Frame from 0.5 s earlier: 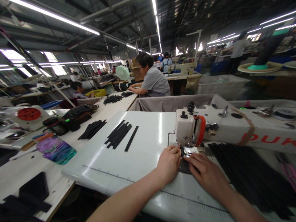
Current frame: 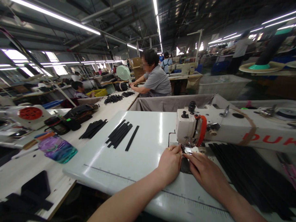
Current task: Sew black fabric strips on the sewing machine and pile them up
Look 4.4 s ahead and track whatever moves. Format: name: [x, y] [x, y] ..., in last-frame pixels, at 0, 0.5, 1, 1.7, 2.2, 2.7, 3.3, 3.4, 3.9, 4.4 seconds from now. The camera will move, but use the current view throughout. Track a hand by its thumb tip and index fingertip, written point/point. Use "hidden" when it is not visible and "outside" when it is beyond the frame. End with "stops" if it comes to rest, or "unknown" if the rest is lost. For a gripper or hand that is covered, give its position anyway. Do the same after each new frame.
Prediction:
black fabric strip: [183, 150] [183, 149] [183, 148] [149, 133] [147, 136] [126, 141] stops
black fabric strip: hidden hidden hidden [212, 161] [188, 178] [184, 171] [184, 170] [185, 169] [184, 167] [182, 155]
left hand: [184, 156]/[185, 156] [184, 156]/[184, 154] [184, 157]/[186, 154] [157, 138]/[158, 142] [183, 150]/[180, 152] [147, 140]/[150, 140] [181, 156]/[183, 157] stops
right hand: [191, 161]/[184, 155] [191, 162]/[184, 156] [191, 162]/[184, 157] [214, 162]/[216, 162] [195, 176]/[178, 168] [193, 170]/[181, 161] [192, 168]/[180, 159] [191, 167]/[181, 158] [192, 163]/[181, 157] [194, 166]/[185, 165]

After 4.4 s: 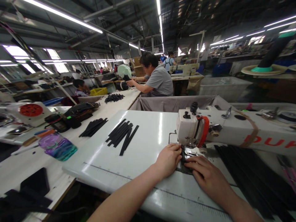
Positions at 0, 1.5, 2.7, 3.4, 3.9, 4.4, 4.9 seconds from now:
black fabric strip: [183, 155] [183, 150] [127, 140] stops
black fabric strip: hidden hidden [184, 180] [185, 178] [186, 171] [184, 159] [183, 150]
right hand: [195, 167]/[185, 166] [192, 164]/[183, 156] [191, 164]/[185, 159] [191, 165]/[185, 160] [195, 169]/[187, 169] [195, 168]/[186, 167] [194, 163]/[184, 157]

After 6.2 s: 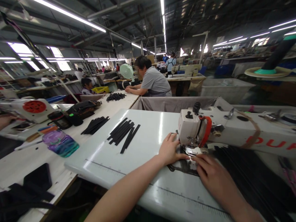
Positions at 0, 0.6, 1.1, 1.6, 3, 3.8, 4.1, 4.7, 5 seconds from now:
black fabric strip: [179, 139] [145, 139] stops
black fabric strip: hidden [209, 169] [189, 172] [184, 169] [185, 163] [184, 151] stops
left hand: [190, 159]/[184, 144] [193, 160]/[191, 155] [181, 149]/[177, 147] [182, 157]/[184, 160] [182, 154]/[186, 156] [183, 155]/[186, 156] [183, 156]/[186, 155] stops
right hand: [199, 163]/[193, 158] [212, 175]/[211, 173] [186, 171]/[180, 157] [194, 172]/[181, 163] [195, 168]/[186, 166] [193, 163]/[184, 155] stops

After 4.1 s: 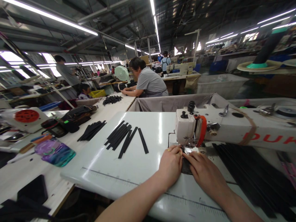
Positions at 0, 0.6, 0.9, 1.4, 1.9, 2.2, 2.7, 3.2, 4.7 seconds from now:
black fabric strip: [124, 144] [124, 144] [124, 144] [118, 144] stops
black fabric strip: [127, 142] [127, 142] [127, 142] [120, 143] [119, 142] hidden hidden hidden hidden
black fabric strip: [143, 141] [143, 141] [143, 141] [130, 134] [127, 139] stops
black fabric strip: [183, 149] [183, 149] [182, 149] [167, 140] [154, 133] [172, 169] [189, 181] [187, 180] [187, 183]
black fabric strip: [131, 139] [131, 139] [131, 139] [124, 140] [122, 140] hidden hidden hidden hidden
left hand: [182, 156]/[185, 154] [182, 156]/[185, 153] [183, 158]/[186, 153] [137, 139]/[142, 134] [173, 143]/[172, 144] [180, 157]/[181, 159] [182, 162]/[184, 157] [184, 169]/[184, 157] [188, 173]/[185, 164]
right hand: [192, 163]/[183, 154] [192, 163]/[183, 155] [192, 163]/[183, 155] [192, 163]/[184, 156] [192, 163]/[184, 156] [189, 165]/[181, 159] [188, 162]/[184, 157] [188, 165]/[183, 161] [188, 170]/[183, 166]

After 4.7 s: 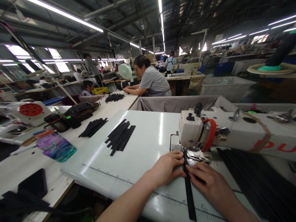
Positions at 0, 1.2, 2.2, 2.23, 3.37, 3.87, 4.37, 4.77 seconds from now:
black fabric strip: [189, 187] [189, 187] [188, 176] [189, 175] [185, 163] [185, 161] [185, 160] [186, 163]
left hand: [190, 178]/[187, 167] [190, 176]/[188, 167] [184, 162]/[188, 159] [185, 162]/[188, 159] [178, 154]/[176, 155] [180, 159]/[180, 159] [190, 170]/[184, 157] [190, 176]/[187, 165]
right hand: [190, 174]/[185, 170] [190, 173]/[185, 170] [189, 176]/[190, 178] [189, 176]/[190, 179] unknown

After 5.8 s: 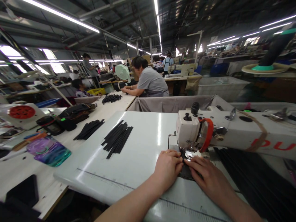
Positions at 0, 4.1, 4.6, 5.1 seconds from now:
black fabric strip: [183, 154] [126, 151] stops
black fabric strip: hidden outside outside [196, 213]

